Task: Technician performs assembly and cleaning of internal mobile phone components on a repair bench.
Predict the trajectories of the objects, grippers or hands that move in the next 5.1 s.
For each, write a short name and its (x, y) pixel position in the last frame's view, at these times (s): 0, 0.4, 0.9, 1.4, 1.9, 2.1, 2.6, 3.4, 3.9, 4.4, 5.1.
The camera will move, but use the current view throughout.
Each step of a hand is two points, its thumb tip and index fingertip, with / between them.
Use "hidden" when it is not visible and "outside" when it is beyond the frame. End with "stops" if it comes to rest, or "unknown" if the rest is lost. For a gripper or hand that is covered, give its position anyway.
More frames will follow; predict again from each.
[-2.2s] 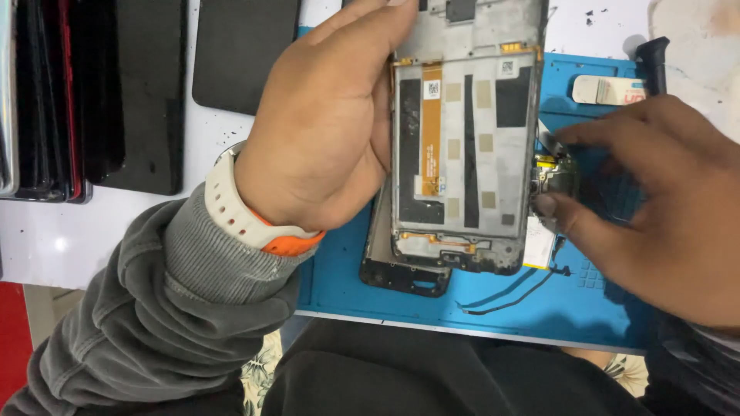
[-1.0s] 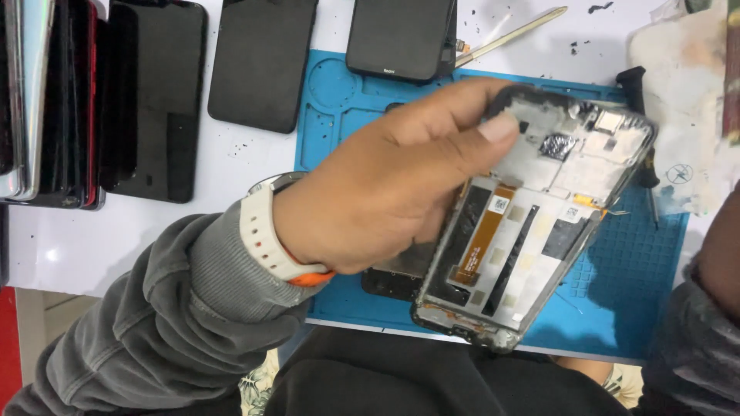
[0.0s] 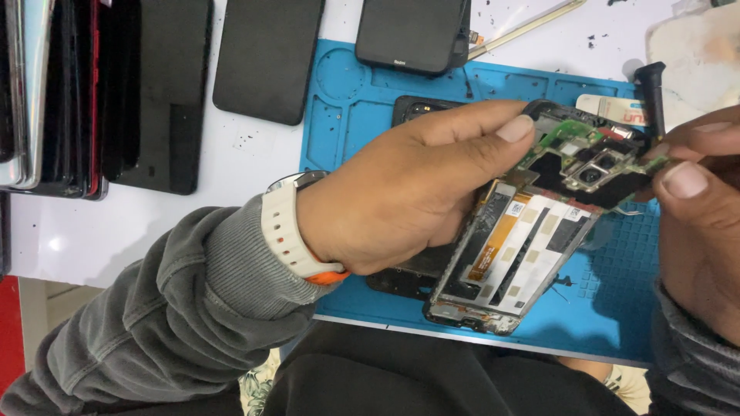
open phone chassis with orange ribbon cable: (534, 225) (536, 222) (537, 226) (540, 229) (542, 232) (541, 233) (545, 240) (543, 248) (549, 246) (543, 246) (549, 196)
green phone motherboard with cameras: (587, 168) (589, 157) (583, 165) (581, 163) (584, 171) (581, 174) (584, 186) (586, 197) (590, 193) (586, 187) (563, 115)
left hand: (512, 135)/(529, 101) (515, 136)/(536, 105) (513, 137)/(541, 108) (533, 142)/(549, 150) (561, 158)/(551, 196) (553, 164)/(576, 187) (564, 176)/(595, 193) (561, 184)/(547, 224) (568, 196)/(597, 193) (561, 184)/(572, 199) (530, 131)/(568, 87)
right hand: (672, 168)/(686, 139) (673, 161)/(690, 138) (665, 162)/(680, 143) (653, 166)/(681, 142) (626, 167)/(660, 118) (621, 169)/(653, 124) (630, 177)/(641, 145) (650, 169)/(643, 159) (620, 193)/(655, 147) (636, 179)/(671, 121) (597, 187)/(683, 91)

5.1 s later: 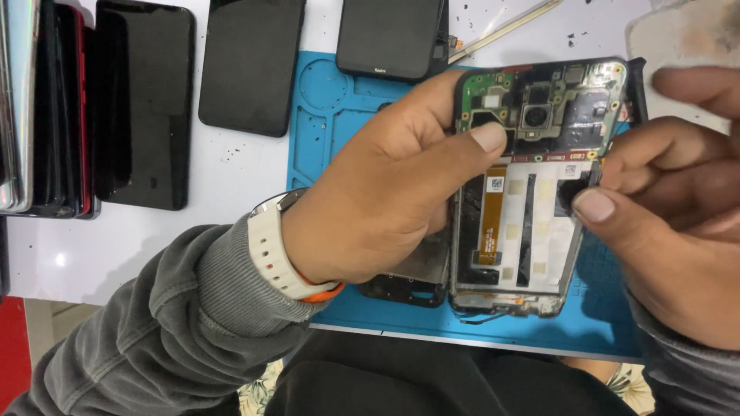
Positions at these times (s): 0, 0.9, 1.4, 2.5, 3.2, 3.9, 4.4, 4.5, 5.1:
open phone chassis with orange ribbon cable: (528, 194) (520, 251) (527, 262) (518, 278) (492, 286) (495, 291) (502, 289) (502, 289) (508, 284)
green phone motherboard with cameras: (538, 113) (493, 187) (491, 196) (492, 209) (487, 222) (489, 224) (492, 219) (493, 220) (494, 214)
left hand: (497, 131)/(538, 85) (523, 200)/(543, 169) (509, 207)/(541, 174) (514, 225)/(537, 158) (506, 246)/(547, 173) (509, 250)/(549, 183) (513, 247)/(544, 209) (512, 244)/(542, 210) (512, 237)/(542, 203)
right hand: (578, 183)/(658, 84) (573, 236)/(577, 180) (567, 233)/(574, 190) (548, 218)/(555, 207) (531, 241)/(538, 241) (531, 241)/(537, 246) (538, 240)/(544, 237) (538, 239)/(544, 239) (542, 223)/(546, 221)

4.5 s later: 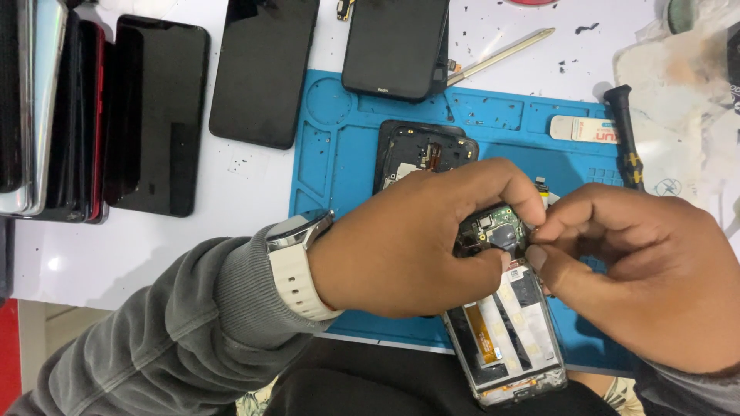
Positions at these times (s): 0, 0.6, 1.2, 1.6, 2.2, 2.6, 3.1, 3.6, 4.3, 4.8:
open phone chassis with orange ribbon cable: (495, 300) (501, 296) (510, 290) (509, 291) (504, 292) (500, 293) (498, 298) (495, 300) (501, 300) (491, 298)
left hand: (504, 257)/(532, 225) (504, 250)/(533, 219) (508, 244)/(533, 210) (509, 249)/(537, 215) (509, 254)/(534, 218) (508, 257)/(541, 227) (514, 224)/(528, 227) (510, 224)/(516, 232) (516, 226)/(524, 237) (509, 233)/(519, 240)
right hand: (530, 253)/(535, 253) (534, 237)/(538, 236) (543, 230)/(554, 231) (547, 235)/(554, 228) (543, 229)/(546, 239) (540, 233)/(545, 242) (537, 236)/(541, 244) (531, 239)/(539, 250) (533, 237)/(543, 249) (527, 240)/(534, 248)

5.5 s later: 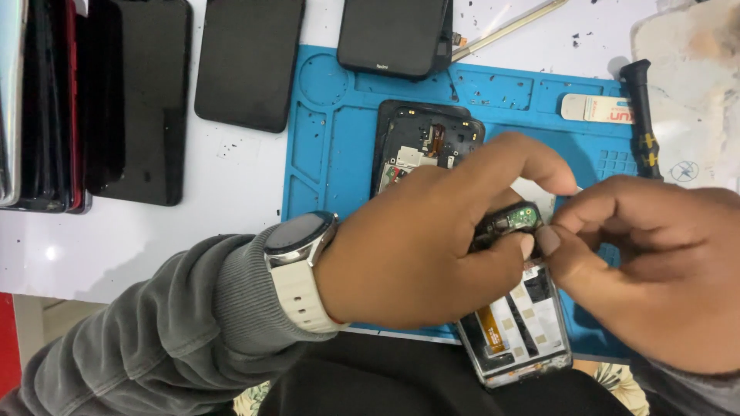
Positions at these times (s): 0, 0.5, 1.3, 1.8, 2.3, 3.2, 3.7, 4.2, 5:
left hand: (514, 238)/(553, 194) (515, 233)/(545, 196) (512, 238)/(536, 223) (511, 240)/(549, 202) (505, 241)/(555, 197) (512, 236)/(551, 187) (509, 240)/(561, 191) stops
right hand: (545, 237)/(547, 244) (544, 222)/(555, 247) (541, 223)/(554, 245) (537, 244)/(557, 262) (534, 252)/(558, 265) (534, 244)/(561, 250) (541, 240)/(566, 248) stops

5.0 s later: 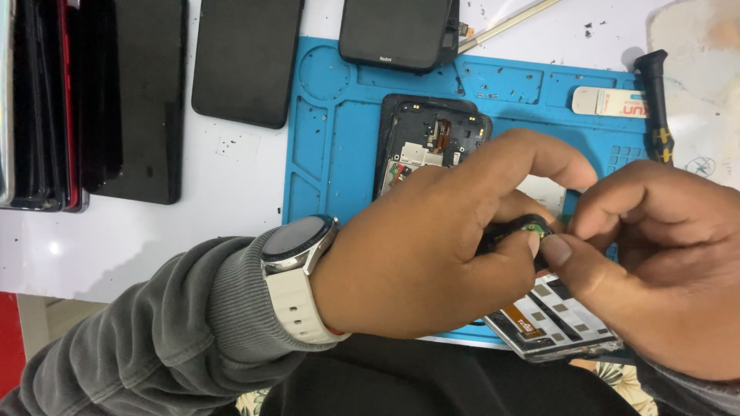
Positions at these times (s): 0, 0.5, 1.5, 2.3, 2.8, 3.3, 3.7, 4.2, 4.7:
open phone chassis with orange ribbon cable: (524, 291) (522, 291) (524, 297) (523, 290) (537, 236) (529, 244) (528, 242) (540, 221) (544, 220)
green phone motherboard with cameras: (516, 231) (517, 229) (509, 223) (502, 230) (553, 144) (552, 162) (545, 153) (563, 132) (567, 135)
left hand: (515, 243)/(576, 186) (517, 241)/(572, 192) (525, 234)/(575, 174) (534, 174)/(557, 102) (558, 186)/(558, 98) (558, 190)/(565, 127) (548, 181)/(552, 105) (538, 165)/(570, 70) (539, 189)/(578, 69)
right hand: (551, 237)/(581, 248) (544, 235)/(572, 251) (542, 231)/(574, 253) (555, 238)/(572, 205) (603, 166)/(651, 139) (596, 176)/(650, 126) (594, 174)/(649, 114) (602, 163)/(682, 90) (600, 169)/(683, 96)

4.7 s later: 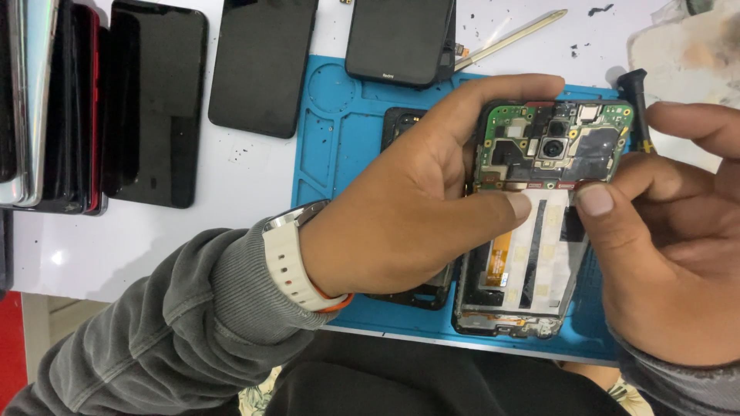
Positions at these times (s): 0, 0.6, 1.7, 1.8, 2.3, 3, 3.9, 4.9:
open phone chassis with orange ribbon cable: (534, 222) (530, 223) (542, 219) (537, 219) (503, 166) (582, 211) (554, 251) (573, 243)
green phone motherboard with cameras: (553, 144) (552, 152) (558, 142) (552, 141) (497, 81) (486, 257) (472, 314) (519, 335)
left hand: (527, 191)/(559, 86) (528, 186)/(561, 96) (540, 206)/(555, 93) (533, 201)/(550, 93) (494, 136)/(484, 47) (528, 192)/(561, 176) (546, 232)/(540, 258) (532, 281)/(595, 212)
right hand: (586, 176)/(657, 111) (582, 185)/(658, 115) (591, 165)/(671, 105) (591, 164)/(671, 107) (624, 174)/(616, 131) (636, 168)/(608, 181) (636, 200)/(668, 129) (661, 148)/(671, 108)

